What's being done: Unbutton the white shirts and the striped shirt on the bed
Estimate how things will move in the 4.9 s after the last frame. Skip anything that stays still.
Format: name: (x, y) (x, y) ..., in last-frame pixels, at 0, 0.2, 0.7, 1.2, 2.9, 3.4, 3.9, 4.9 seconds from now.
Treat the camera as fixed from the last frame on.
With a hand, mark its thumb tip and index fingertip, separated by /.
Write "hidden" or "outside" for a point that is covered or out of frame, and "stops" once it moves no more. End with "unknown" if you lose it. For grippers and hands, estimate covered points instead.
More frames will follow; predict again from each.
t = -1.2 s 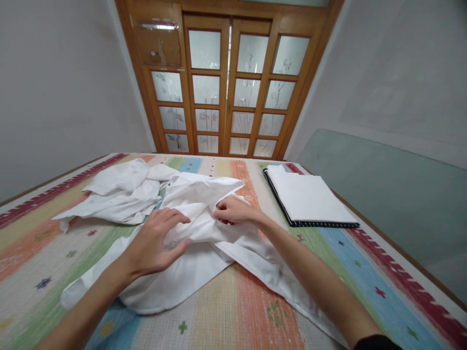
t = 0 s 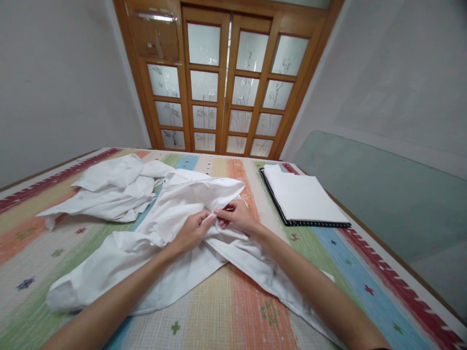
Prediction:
white long-sleeved shirt: (190, 233) (189, 234) (189, 232) (188, 232) (124, 197) (105, 195) (90, 194) (85, 202)
left hand: (217, 217)/(221, 225) (218, 219)/(218, 228) (219, 223)/(219, 232) (217, 230)/(216, 239) (122, 166)/(118, 169) unknown
right hand: (213, 212)/(216, 216) (212, 214)/(215, 218) (212, 217)/(216, 226) (213, 225)/(216, 232) (237, 261)/(221, 227) (239, 266)/(220, 244) (259, 232)/(250, 220) (302, 175)/(302, 179)

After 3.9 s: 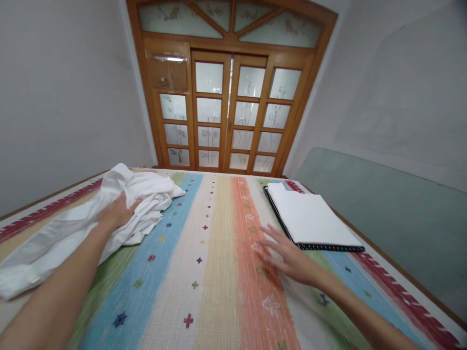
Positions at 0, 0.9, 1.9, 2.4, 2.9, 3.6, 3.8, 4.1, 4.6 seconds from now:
white long-sleeved shirt: (102, 216) (91, 233) stops
white long-sleeved shirt: (309, 216) (307, 213) (236, 266) (230, 261) (215, 248) (213, 263) (210, 270) (207, 277) (213, 241)
left hand: (144, 196)/(123, 191) (171, 233)/(172, 230) (206, 226)/(215, 228) (212, 240)/(208, 231) (166, 236)/(168, 226) (177, 257)/(156, 278) (183, 270)/(170, 267) (184, 278)/(179, 245) (175, 216)/(181, 216)
right hand: (266, 256)/(257, 243) (306, 195)/(306, 199) (224, 241)/(223, 231) (239, 217)/(237, 225) (291, 193)/(288, 199) (231, 242)/(228, 239) (210, 267)/(199, 255) (191, 259)/(170, 240) (212, 186)/(212, 190)

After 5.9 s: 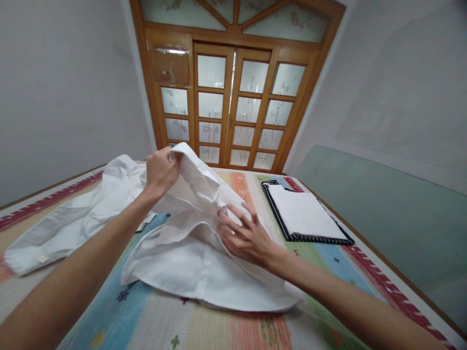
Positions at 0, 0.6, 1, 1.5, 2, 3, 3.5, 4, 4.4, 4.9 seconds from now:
white long-sleeved shirt: (206, 239) (218, 240) (217, 253) (216, 251) (217, 244) (219, 250) (218, 252) stops
left hand: (183, 149)/(176, 165) (175, 188)/(164, 177) (188, 200)/(180, 195) (186, 239)/(184, 246) unknown
right hand: (228, 237)/(216, 228) (295, 179)/(292, 171) (245, 216)/(239, 199) (248, 218)/(237, 208) (260, 210)/(256, 194) (230, 187)/(228, 189) (210, 201)/(213, 213) (213, 204)/(217, 212) stops

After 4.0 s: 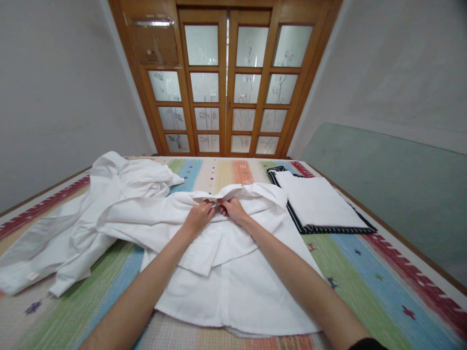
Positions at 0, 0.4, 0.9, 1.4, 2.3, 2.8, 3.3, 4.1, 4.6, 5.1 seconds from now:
right hand: (216, 199)/(220, 208) (216, 202)/(221, 208) (214, 203)/(219, 210) (216, 203)/(221, 209) (215, 204)/(222, 213) (223, 203)/(223, 209) (221, 208)/(223, 213) (219, 207)/(223, 211) (218, 211)/(223, 215) (218, 205)/(223, 213)

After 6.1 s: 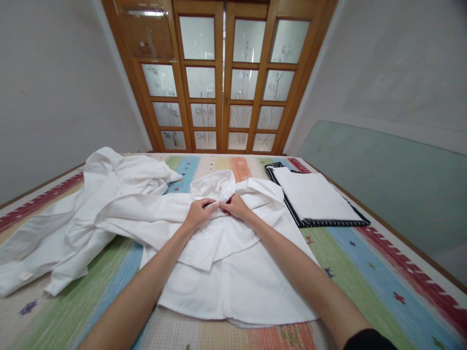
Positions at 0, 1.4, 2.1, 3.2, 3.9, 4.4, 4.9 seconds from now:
left hand: (217, 204)/(218, 205) (215, 208)/(213, 204) (217, 207)/(210, 205) (209, 178)/(207, 176) (208, 200)/(215, 195) (222, 209)/(223, 214) (219, 208)/(223, 209)
right hand: (218, 205)/(223, 210) (218, 205)/(225, 210) (220, 202)/(223, 205) (221, 185)/(224, 196) (224, 192)/(226, 202) (221, 200)/(226, 206) (229, 208)/(229, 210)

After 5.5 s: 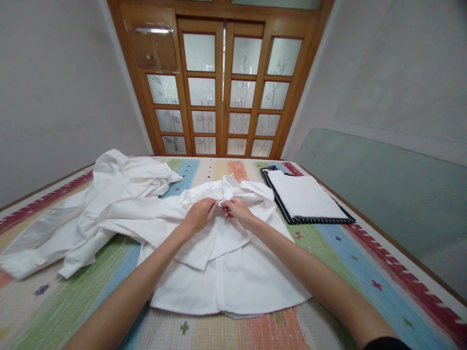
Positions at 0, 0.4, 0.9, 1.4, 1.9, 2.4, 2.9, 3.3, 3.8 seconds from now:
white long-sleeved shirt: (220, 245) (219, 245) (218, 247) (219, 248) (219, 247) (219, 246) (219, 238) (216, 233) (214, 233)
left hand: (217, 205)/(218, 210) (216, 202)/(219, 207) (221, 211)/(220, 211) (220, 214)/(220, 213) (215, 215)/(220, 216) (220, 210)/(216, 212) (201, 185)/(198, 186) (178, 173)/(175, 174) (190, 188)/(189, 185)
right hand: (222, 205)/(223, 208) (218, 205)/(223, 211) (217, 211)/(224, 216) (218, 210)/(224, 216) (218, 206)/(224, 215) (221, 204)/(225, 210) (243, 177)/(240, 184) (243, 221)/(253, 218) (229, 207)/(224, 203)

